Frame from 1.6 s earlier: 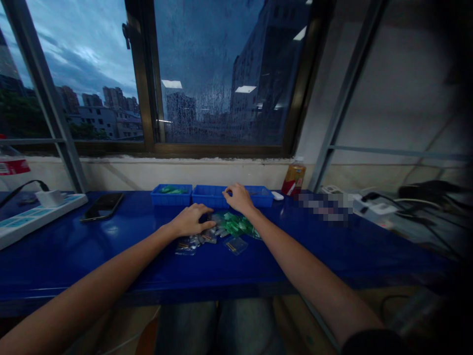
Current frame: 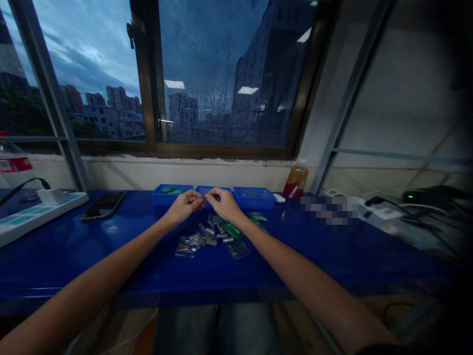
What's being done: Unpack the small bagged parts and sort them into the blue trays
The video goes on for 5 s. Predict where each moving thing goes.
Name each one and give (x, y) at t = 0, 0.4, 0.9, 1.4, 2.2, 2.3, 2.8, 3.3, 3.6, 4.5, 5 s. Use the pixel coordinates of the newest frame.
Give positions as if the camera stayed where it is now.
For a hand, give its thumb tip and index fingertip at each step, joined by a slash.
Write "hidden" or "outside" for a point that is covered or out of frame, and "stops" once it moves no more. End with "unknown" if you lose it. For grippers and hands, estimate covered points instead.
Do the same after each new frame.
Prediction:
left hand: (205, 200)/(202, 200) (203, 194)/(199, 197) (199, 196)/(197, 198) (202, 199)/(200, 203) (204, 197)/(202, 201) (204, 196)/(202, 199) (207, 201)/(207, 196) (205, 199)/(200, 190) (205, 199)/(201, 194) (207, 196)/(203, 201) (203, 193)/(201, 196)
right hand: (207, 196)/(207, 200) (206, 199)/(205, 198) (206, 201)/(207, 191) (205, 193)/(207, 192) (207, 194)/(209, 189) (206, 195)/(209, 190) (208, 192)/(207, 193) (207, 190)/(209, 191) (205, 192)/(207, 191) (206, 193)/(206, 189) (204, 196)/(203, 198)

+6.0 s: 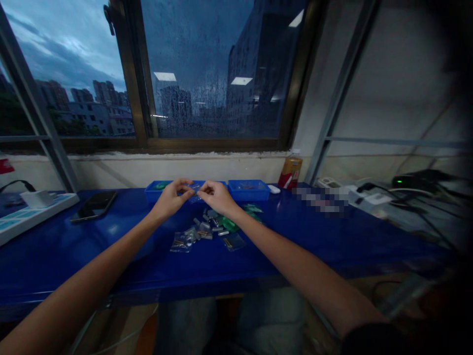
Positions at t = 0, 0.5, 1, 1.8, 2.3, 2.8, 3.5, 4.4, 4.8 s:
small clear bag of parts: (195, 193) (201, 191) (200, 188) (202, 194) (246, 174) hidden hidden hidden hidden
small silver metal part: hidden hidden hidden hidden hidden (195, 220) (194, 195) stops
left hand: (195, 191)/(193, 184) (191, 192)/(192, 190) (194, 186)/(198, 193) (197, 194)/(198, 195) (207, 213)/(205, 206) (193, 224)/(200, 221) (193, 197)/(196, 192) (195, 194)/(196, 189) (194, 191)/(194, 196)
right hand: (198, 193)/(201, 195) (202, 184)/(201, 194) (202, 188)/(200, 188) (200, 189)/(197, 194) (243, 172)/(243, 169) (214, 187)/(214, 189) (197, 199)/(197, 199) (200, 192)/(199, 193) (198, 194)/(197, 194)

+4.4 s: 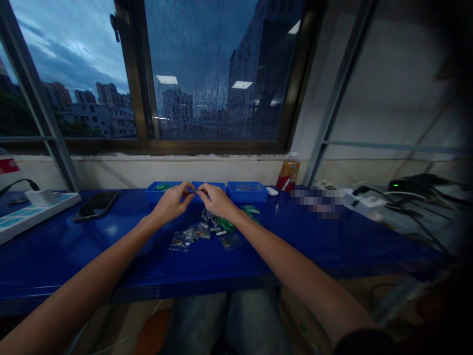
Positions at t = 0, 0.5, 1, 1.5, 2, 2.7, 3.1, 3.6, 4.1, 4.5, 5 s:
small clear bag of brass parts: (202, 232) (202, 232) (202, 232) (202, 232) (202, 232) (194, 199) (195, 199) (194, 200) (193, 188) (197, 191) (193, 187)
small silver metal part: (195, 192) (194, 193) (192, 189) (181, 189) hidden hidden hidden hidden hidden hidden hidden
left hand: (194, 195)/(195, 190) (193, 192)/(193, 197) (191, 190)/(190, 192) (180, 190)/(180, 191) (198, 203)/(197, 203) (191, 196)/(191, 195) (192, 194)/(192, 195) (196, 191)/(190, 198) (192, 189)/(192, 192) (194, 198)/(198, 194) (190, 189)/(189, 190)
right hand: (199, 193)/(198, 194) (197, 195)/(196, 195) (206, 188)/(206, 182) (218, 200)/(218, 198) (218, 199)/(216, 194) (202, 190)/(203, 198) (200, 193)/(200, 197) (197, 195)/(197, 197) (198, 193)/(196, 192) (200, 188)/(197, 192) (195, 192)/(191, 195)

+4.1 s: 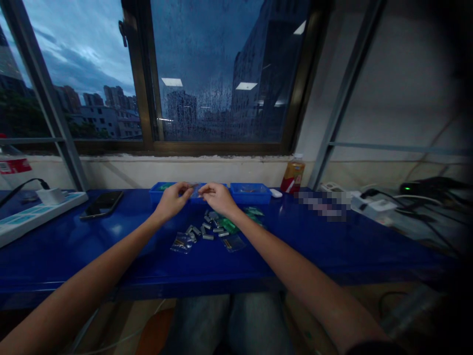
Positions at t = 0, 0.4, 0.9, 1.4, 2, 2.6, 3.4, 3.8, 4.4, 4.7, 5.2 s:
left hand: (195, 190)/(195, 193) (197, 199)/(201, 195) (193, 190)/(192, 191) (192, 185)/(196, 195) (203, 196)/(203, 195) (197, 194)/(197, 192) (192, 186)/(192, 189) (197, 193)/(199, 191) (195, 195)/(197, 194) (193, 195)/(199, 196) (198, 201)/(204, 201)

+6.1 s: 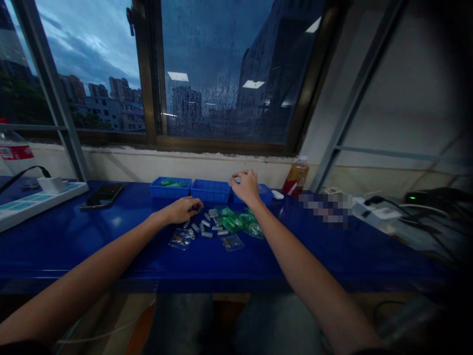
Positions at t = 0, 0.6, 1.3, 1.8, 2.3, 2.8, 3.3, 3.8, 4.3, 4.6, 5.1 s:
small silver metal part: (197, 209) (196, 200) (200, 193) (201, 192) (198, 192) (198, 188) (200, 190) (201, 189) (200, 189) (204, 186) hidden
left hand: (197, 212)/(204, 209) (195, 200)/(195, 199) (199, 195)/(201, 192) (200, 194)/(200, 190) (199, 190)/(196, 200) (197, 188)/(196, 192) (200, 193)/(201, 190) (199, 191)/(200, 189) (197, 187)/(195, 195) (197, 200)/(192, 207) (184, 217)/(187, 217)
right hand: (234, 178)/(234, 177) (220, 185)/(219, 183) (201, 195)/(203, 198) (203, 193)/(203, 196) (200, 196)/(200, 196) (199, 192)/(199, 189) (204, 187)/(204, 196) (203, 190)/(203, 195) (200, 194)/(199, 189) (208, 185)/(209, 191) (225, 184)/(229, 186)

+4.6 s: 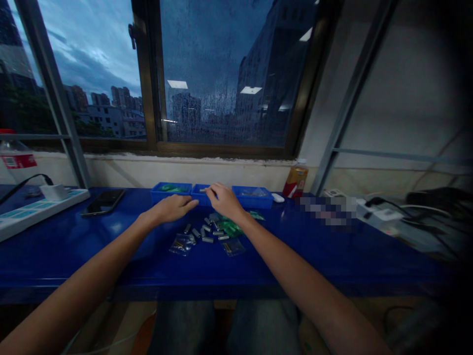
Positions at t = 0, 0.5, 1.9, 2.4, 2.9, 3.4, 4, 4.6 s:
small silver metal part: (187, 229) (185, 222) (198, 198) stops
left hand: (196, 205)/(191, 211) (184, 222)/(187, 222) (197, 201)/(196, 202) (197, 198)/(198, 198) (195, 195)/(192, 204) (197, 197)/(198, 196) (198, 196)/(199, 191) (196, 194)/(196, 199)
right hand: (208, 189)/(208, 196) (224, 188)/(228, 190) (200, 199)/(200, 199) (200, 198)/(200, 200) (198, 202)/(198, 197) (201, 196)/(200, 199) (202, 194)/(201, 199) (199, 197)/(200, 197)

